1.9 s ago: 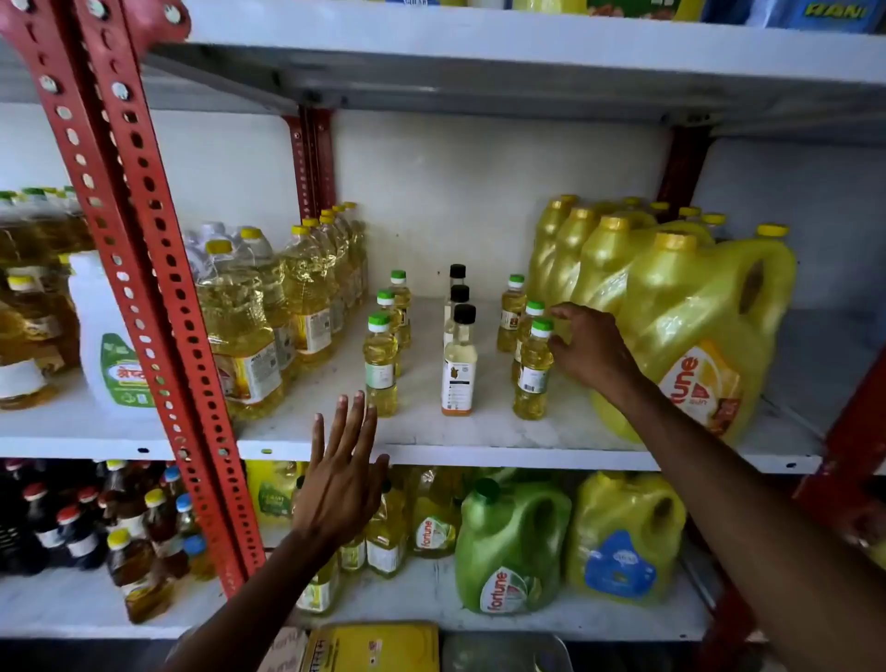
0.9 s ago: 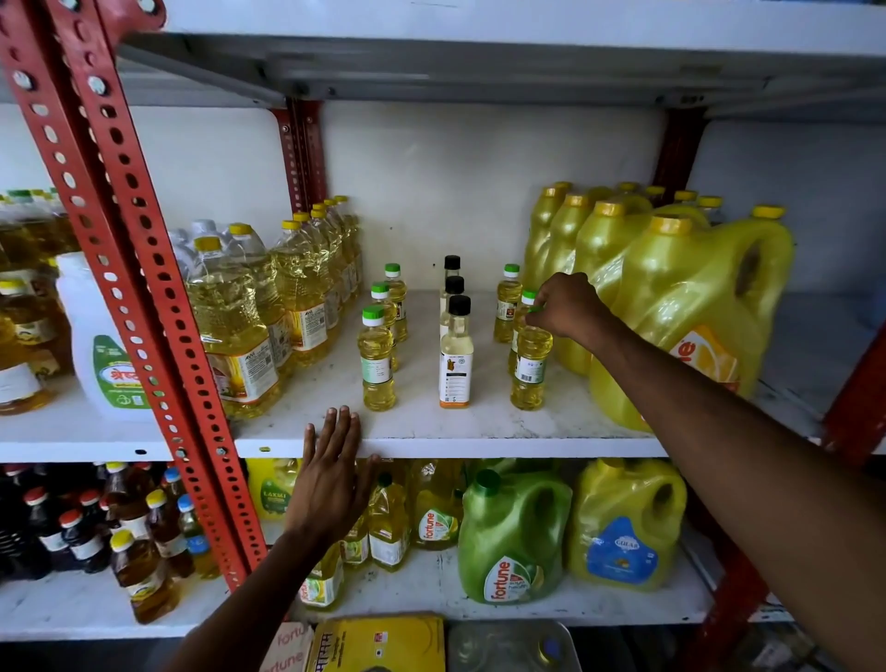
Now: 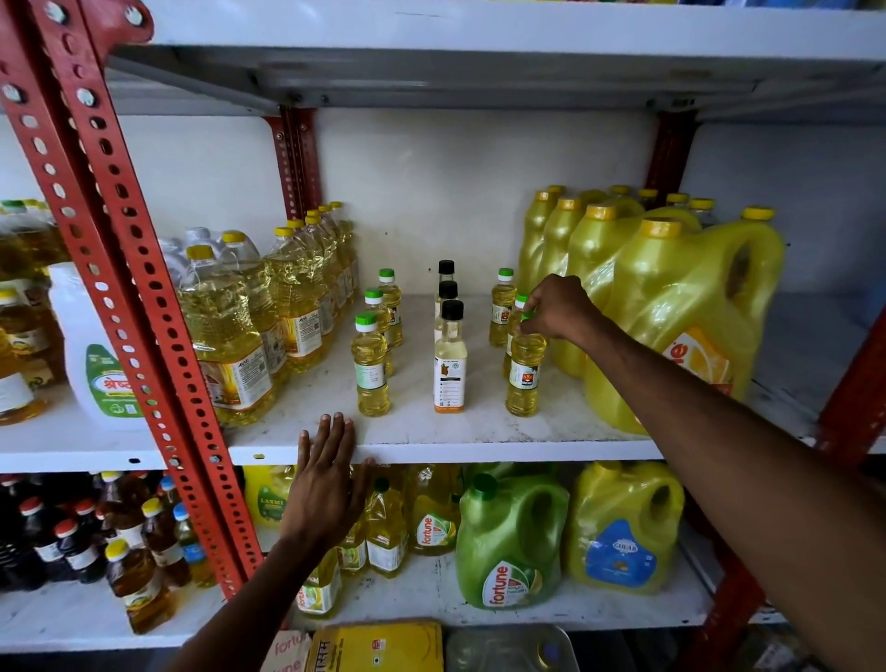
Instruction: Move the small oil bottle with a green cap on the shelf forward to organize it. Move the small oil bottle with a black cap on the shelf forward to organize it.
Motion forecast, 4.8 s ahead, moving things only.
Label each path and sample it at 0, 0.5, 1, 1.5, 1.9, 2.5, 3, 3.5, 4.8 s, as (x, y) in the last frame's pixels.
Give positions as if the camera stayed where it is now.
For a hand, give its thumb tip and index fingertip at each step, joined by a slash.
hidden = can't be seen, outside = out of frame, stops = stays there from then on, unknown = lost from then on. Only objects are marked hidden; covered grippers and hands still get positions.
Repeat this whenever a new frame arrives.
small green-capped oil bottle: (525, 369) (527, 370) (540, 385) (541, 389) (540, 389) (538, 389) (533, 395) stops
right hand: (512, 331)/(532, 312) (522, 336)/(530, 316) (531, 345)/(539, 322) (532, 349)/(542, 326) (530, 346)/(539, 326) (526, 348)/(544, 322) (442, 309)/(460, 295) (433, 316)/(448, 304) (446, 313)/(437, 306)

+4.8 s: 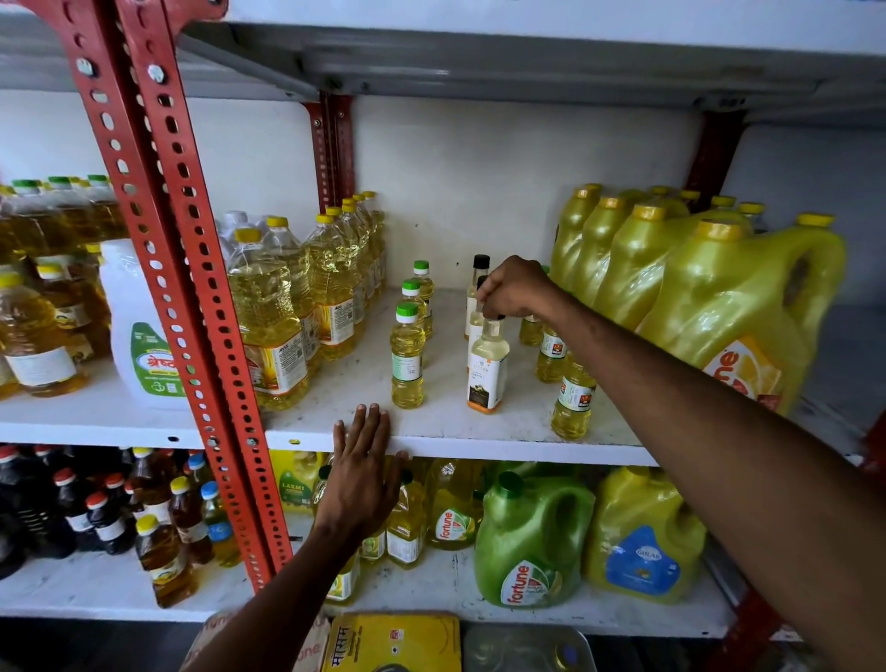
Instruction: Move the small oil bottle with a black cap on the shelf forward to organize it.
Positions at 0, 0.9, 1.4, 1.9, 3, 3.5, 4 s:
small black-capped oil bottle: (487, 363) (484, 364) (492, 371) (490, 379) (490, 384) stops
left hand: (402, 452)/(383, 412) (402, 453)/(385, 411) (401, 452)/(384, 412) (401, 452)/(383, 410) (401, 452)/(383, 413) (407, 453)/(383, 409) (369, 457)/(354, 410)
right hand: (491, 308)/(480, 301) (479, 317)/(484, 304) (483, 322)/(497, 304) (481, 330)/(495, 315) (476, 334)/(489, 316) (469, 322)/(493, 295) (392, 307)/(415, 300)

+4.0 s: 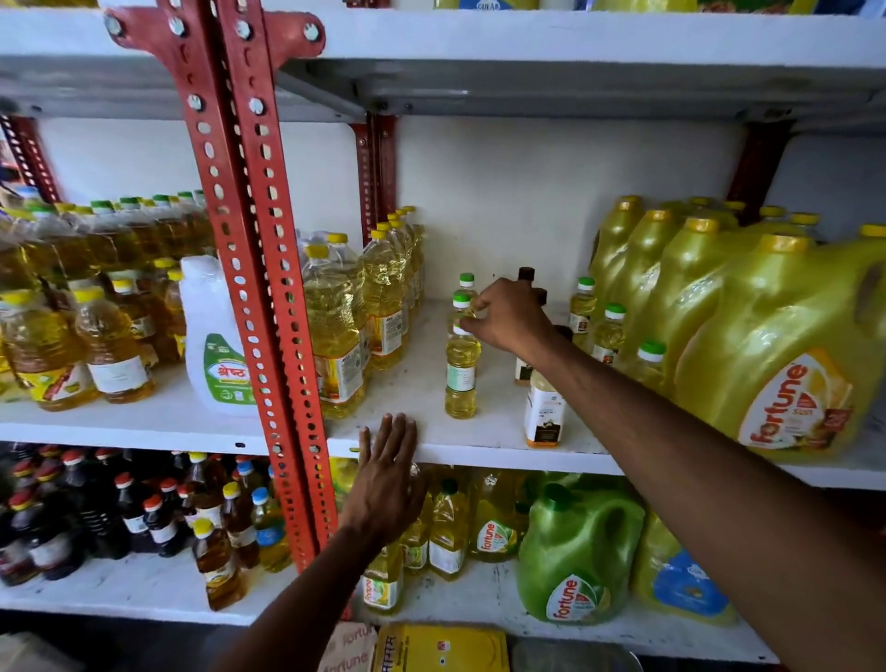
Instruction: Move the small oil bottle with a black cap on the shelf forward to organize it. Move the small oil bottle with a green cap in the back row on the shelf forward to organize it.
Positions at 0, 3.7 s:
small green-capped oil bottle: (462, 369) (455, 393)
right hand: (455, 319)/(474, 312) (441, 343)/(454, 333)

